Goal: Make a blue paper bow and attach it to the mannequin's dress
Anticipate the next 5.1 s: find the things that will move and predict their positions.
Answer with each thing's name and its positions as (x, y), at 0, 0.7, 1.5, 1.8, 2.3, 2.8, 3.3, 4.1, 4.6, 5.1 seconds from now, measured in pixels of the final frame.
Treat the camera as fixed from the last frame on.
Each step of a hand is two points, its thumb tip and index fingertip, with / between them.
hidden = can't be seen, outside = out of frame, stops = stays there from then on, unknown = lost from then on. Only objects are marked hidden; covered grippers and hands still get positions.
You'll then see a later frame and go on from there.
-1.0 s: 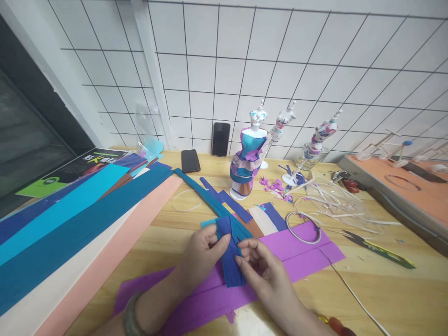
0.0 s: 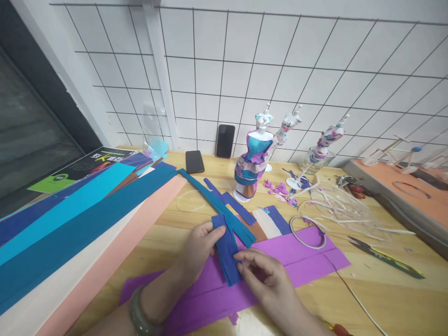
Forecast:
left hand: (229, 226)/(234, 231) (227, 224)/(231, 229) (231, 235)/(233, 229) (226, 227)/(230, 229) (224, 223)/(229, 233) (224, 223)/(229, 233) (223, 221)/(233, 233) (222, 222)/(228, 230) (235, 241)/(239, 250) (235, 239)/(235, 249)
right hand: (239, 265)/(233, 262) (236, 265)/(237, 246) (235, 266)/(228, 267) (236, 266)/(229, 270) (236, 268)/(238, 255) (237, 269)/(235, 254) (237, 271)/(223, 265) (233, 274)/(223, 262) (236, 268)/(230, 255) (236, 270)/(230, 255)

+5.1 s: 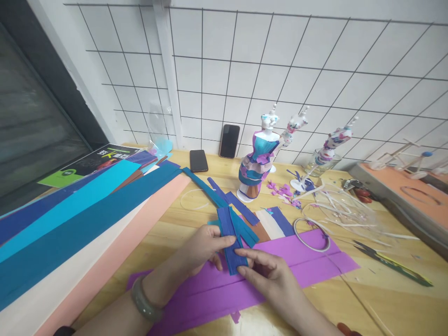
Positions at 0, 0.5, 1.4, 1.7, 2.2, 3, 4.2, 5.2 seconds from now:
folded dark blue and teal paper strip: (231, 241) (227, 247) (225, 242) (225, 248) (226, 248) (228, 246) (229, 244) (249, 221)
left hand: (239, 238)/(239, 248) (237, 238)/(233, 245) (229, 226)/(237, 234) (231, 231)/(235, 238) (232, 231)/(234, 242) (232, 228)/(235, 242) (222, 214)/(224, 219) (247, 249)/(247, 255)
right hand: (239, 268)/(233, 254) (236, 275)/(229, 262) (239, 274)/(225, 260) (239, 277)/(225, 275) (237, 278)/(229, 281) (238, 272)/(234, 278) (240, 268)/(237, 275) (253, 253)/(249, 250)

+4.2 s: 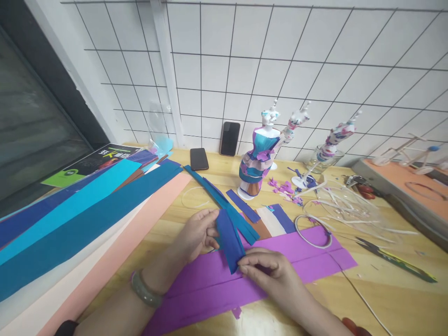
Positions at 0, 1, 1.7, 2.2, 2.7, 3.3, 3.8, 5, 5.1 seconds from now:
folded dark blue and teal paper strip: (230, 241) (249, 218) (245, 219) (246, 220) (246, 222) (245, 226) (242, 222) (243, 227) (243, 227)
left hand: (222, 212)/(224, 217) (247, 246)/(248, 252) (246, 246)/(247, 251) (247, 248)/(247, 249) (245, 246)/(244, 248) (247, 249)/(246, 251) (247, 248)/(245, 254) (245, 249)/(244, 253) (246, 249)/(243, 252)
right hand: (241, 264)/(237, 271) (253, 250)/(249, 247) (254, 245)/(251, 247) (252, 246)/(250, 247) (251, 245)/(249, 246) (251, 247)/(248, 250) (251, 247)/(250, 249) stops

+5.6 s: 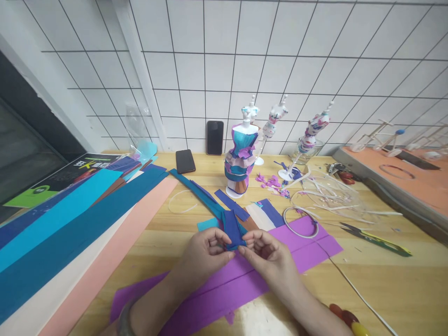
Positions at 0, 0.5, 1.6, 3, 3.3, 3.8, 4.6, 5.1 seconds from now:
folded dark blue and teal paper strip: (232, 230) (230, 228) (232, 224) (233, 222) stops
left hand: (235, 254)/(230, 245) (233, 253)/(230, 244) (234, 250)/(233, 244) (229, 246)/(237, 245) (228, 247)/(236, 247) (233, 248)/(234, 248) stops
right hand: (239, 248)/(243, 241) (239, 250)/(239, 245) (240, 250)/(235, 244) (241, 249)/(233, 245) (241, 248)/(235, 247) (238, 248)/(239, 247) stops

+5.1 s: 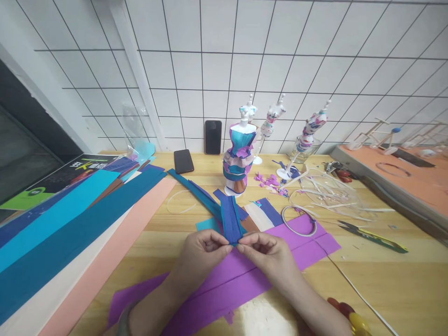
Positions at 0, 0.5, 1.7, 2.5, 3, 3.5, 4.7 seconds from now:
left hand: (233, 247)/(228, 247) (232, 250)/(231, 238) (228, 247)/(233, 244) (225, 246)/(233, 245) (226, 246)/(234, 248) (227, 246)/(234, 248) (229, 246)/(230, 245)
right hand: (237, 246)/(239, 245) (238, 249)/(237, 242) (241, 248)/(230, 242) (242, 248)/(232, 245) (241, 246)/(234, 243) (239, 247)/(236, 244) (239, 246)/(240, 243)

